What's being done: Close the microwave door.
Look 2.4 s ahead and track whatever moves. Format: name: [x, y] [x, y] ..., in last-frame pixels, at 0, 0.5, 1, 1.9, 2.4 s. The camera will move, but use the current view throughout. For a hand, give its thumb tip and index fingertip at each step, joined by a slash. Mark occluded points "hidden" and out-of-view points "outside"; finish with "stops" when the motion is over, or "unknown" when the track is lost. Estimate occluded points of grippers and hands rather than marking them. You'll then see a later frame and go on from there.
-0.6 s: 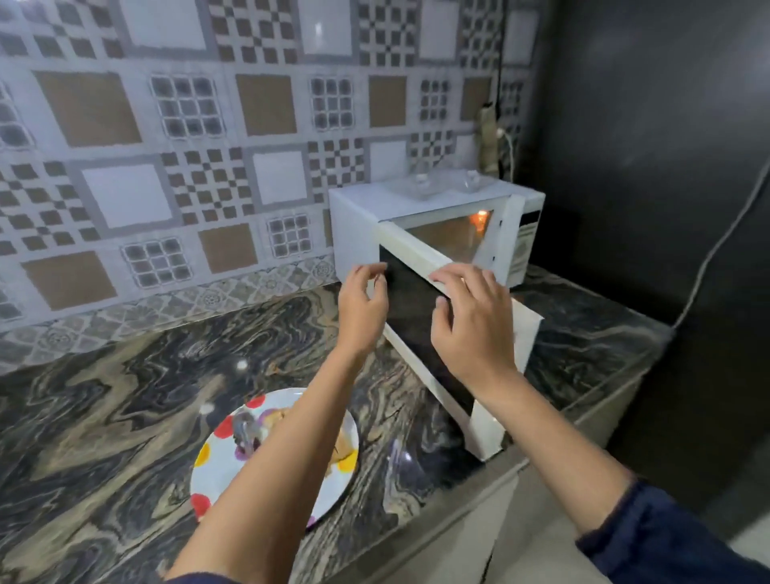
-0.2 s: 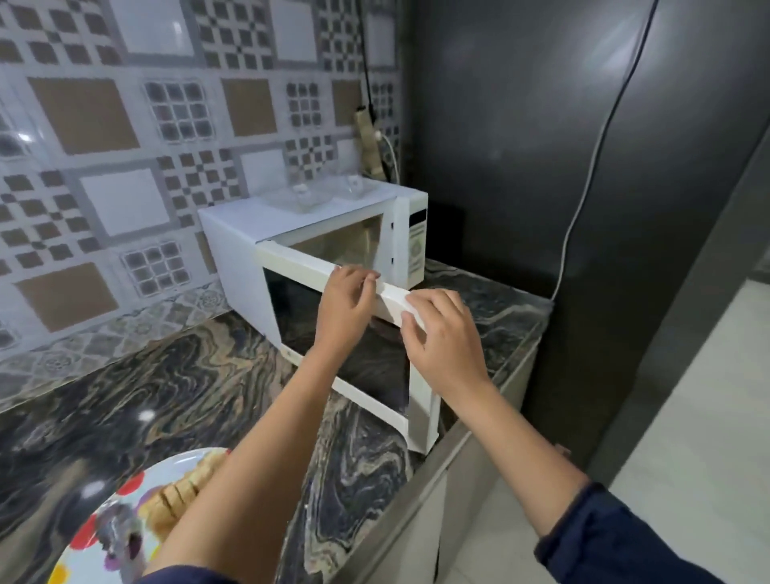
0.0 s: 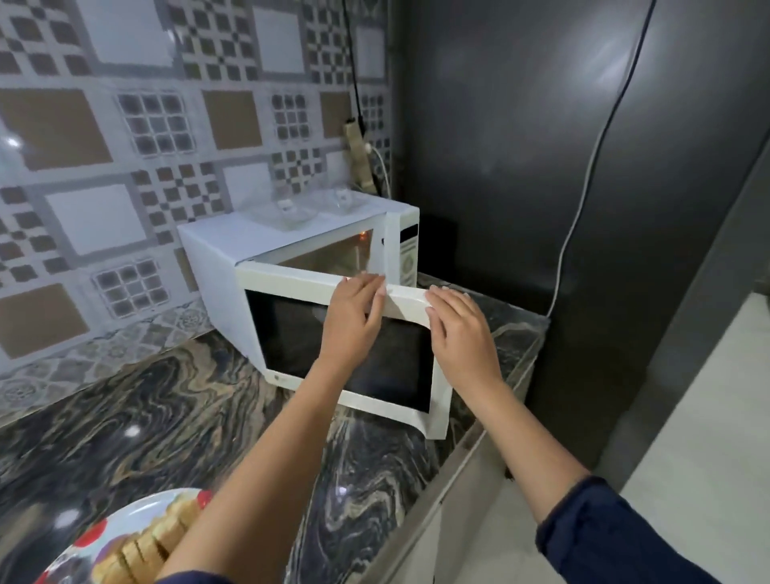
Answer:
white microwave door with dark window: [339, 349] [347, 297] [347, 282] [335, 287] [335, 287]
left hand: [379, 288]/[382, 277] [368, 258]/[368, 239] [368, 254]/[353, 227] [397, 262]/[398, 270] [395, 260]/[399, 268]
right hand: [433, 309]/[429, 297] [419, 240]/[409, 230] [396, 230]/[381, 216] [398, 225]/[391, 214] [396, 224]/[393, 216]

